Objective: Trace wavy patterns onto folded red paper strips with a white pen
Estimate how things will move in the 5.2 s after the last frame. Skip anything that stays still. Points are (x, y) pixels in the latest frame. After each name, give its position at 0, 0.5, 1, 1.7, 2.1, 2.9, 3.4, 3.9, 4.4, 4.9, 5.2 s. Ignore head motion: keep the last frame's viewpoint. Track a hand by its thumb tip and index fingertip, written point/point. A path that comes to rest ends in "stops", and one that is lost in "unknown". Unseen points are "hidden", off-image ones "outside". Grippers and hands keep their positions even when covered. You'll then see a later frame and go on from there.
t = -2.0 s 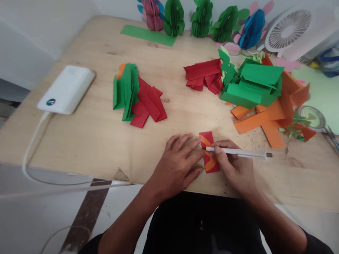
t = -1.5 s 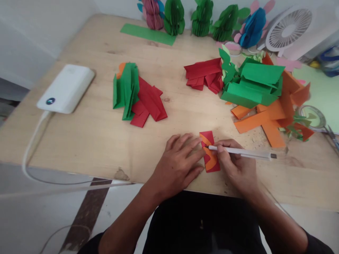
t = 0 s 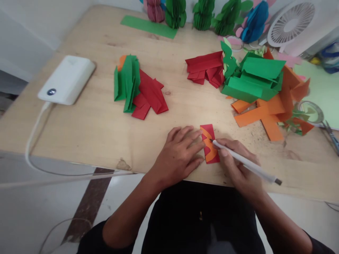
white pen: (246, 162) (234, 179) (234, 179) (233, 180) (232, 180) (232, 180) (232, 180) (235, 179) (241, 167) (238, 165) (238, 166)
left hand: (202, 158)/(205, 147) (202, 162)/(206, 150) (199, 175)/(206, 160) (198, 177)/(206, 160) (198, 176)/(204, 159) (198, 176)/(202, 158) (199, 176)/(205, 156) (199, 177)/(205, 161) (197, 174)/(206, 160) stops
right hand: (222, 151)/(215, 143) (218, 162)/(211, 152) (218, 162)/(212, 153) (217, 162)/(214, 153) (217, 162)/(214, 153) (217, 162)/(213, 153) (217, 162)/(212, 153) (219, 163)/(211, 153) (216, 155)/(210, 151) stops

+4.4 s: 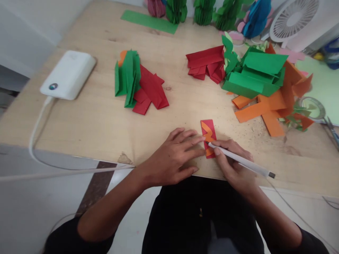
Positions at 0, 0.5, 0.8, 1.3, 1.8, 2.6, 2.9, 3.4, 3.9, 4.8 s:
white pen: (241, 160) (238, 159) (238, 160) (243, 165) (244, 167) (247, 168) (247, 168) (247, 169) (245, 171) (245, 166)
right hand: (216, 149)/(210, 146) (214, 148)/(209, 145) (215, 148)/(209, 146) (219, 151)/(214, 148) (220, 152)/(215, 149) (221, 153)/(217, 151) (221, 153)/(217, 152) (221, 153)/(216, 152) (218, 156)/(215, 156) (217, 154)/(214, 155)

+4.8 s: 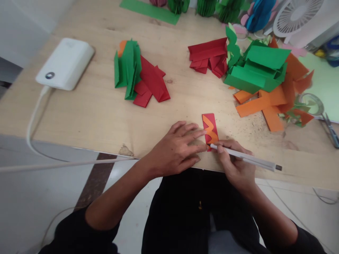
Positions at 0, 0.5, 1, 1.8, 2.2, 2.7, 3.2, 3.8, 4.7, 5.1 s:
white pen: (245, 157) (246, 158) (249, 158) (256, 160) (252, 159) (252, 157) (248, 154) (252, 158) (256, 162) (254, 162)
orange wavy paper template: (211, 133) (211, 133) (211, 133) (211, 133) (212, 136) (213, 133) (226, 146) (235, 138) stops
folded red paper strip: (211, 132) (211, 132) (211, 132) (211, 132) (211, 132) (211, 132) (211, 131) (215, 137) (179, 98) (177, 99)
left hand: (199, 158)/(205, 151) (199, 158)/(206, 151) (199, 158)/(206, 151) (210, 137)/(206, 132) (208, 135)/(207, 133) (204, 127)/(208, 118) (207, 123)/(204, 120) (218, 125)/(217, 120) (180, 123)/(183, 113) (171, 120)/(177, 112)
right hand: (218, 147)/(215, 148) (220, 146)/(216, 147) (223, 144)/(219, 144) (240, 146)/(233, 136) (240, 147)/(233, 137) (245, 147)/(236, 136) (242, 146)/(234, 135) (245, 147)/(243, 137) (251, 147)/(247, 137) (248, 147)/(245, 137)

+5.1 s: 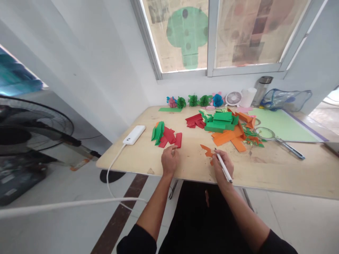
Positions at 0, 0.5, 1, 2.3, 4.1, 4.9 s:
folded red paper strip: (178, 140) (181, 137) (184, 133) stops
folded red paper strip: (194, 119) (194, 119) (196, 120) (195, 140) stops
left hand: (174, 150)/(178, 146) (192, 120)/(188, 118) (195, 124)/(192, 122) (199, 132)/(196, 130) (206, 115)/(203, 115) (198, 121)/(195, 120)

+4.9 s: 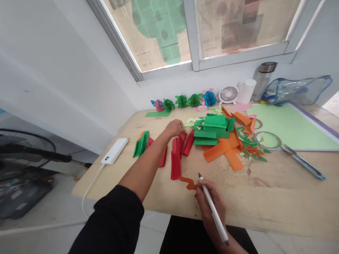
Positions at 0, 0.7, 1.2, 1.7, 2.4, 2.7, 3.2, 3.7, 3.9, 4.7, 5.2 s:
white pen: (213, 210) (212, 207) (209, 200) (207, 199) (207, 198) (207, 198) (206, 196) (205, 194) (205, 195) (205, 196) (208, 202)
green leaf-shaped paper cutout: (183, 125) (172, 131) stops
left hand: (186, 129)/(184, 127) (184, 128)/(186, 127) (191, 132)/(189, 131) (189, 127)/(186, 125) (183, 117)/(185, 115) (195, 127)/(191, 125) (195, 125)/(192, 120) (194, 128)/(192, 125) (192, 128)/(191, 126) (195, 126)/(192, 124) (198, 126)/(195, 123)

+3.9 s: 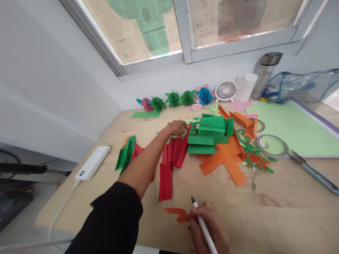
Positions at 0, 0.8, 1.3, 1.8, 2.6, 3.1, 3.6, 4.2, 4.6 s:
white pen: (204, 228) (205, 230) (209, 237) (207, 233) (212, 244) (213, 248) (214, 241) (215, 245) (224, 238)
orange wavy paper template: (181, 216) (182, 215) (183, 214) (182, 214) (183, 214) (184, 214) (185, 210) (187, 212) (193, 204)
folded red paper strip: (166, 183) (166, 183) (166, 183) (166, 183) (166, 183) (166, 183) (166, 183) (168, 182) (165, 190)
folded red paper strip: hidden hidden hidden hidden hidden (182, 129) (187, 179) stops
left hand: (187, 132)/(185, 128) (190, 129)/(187, 126) (193, 129)/(190, 125) (196, 129)/(194, 126) unknown
right hand: (194, 218)/(190, 218) (194, 218)/(190, 217) (193, 221)/(191, 214) (193, 219)/(190, 216) (193, 222)/(192, 215) (195, 221)/(194, 212) (194, 219)/(195, 207) (194, 220)/(196, 209) (200, 212)/(203, 201)

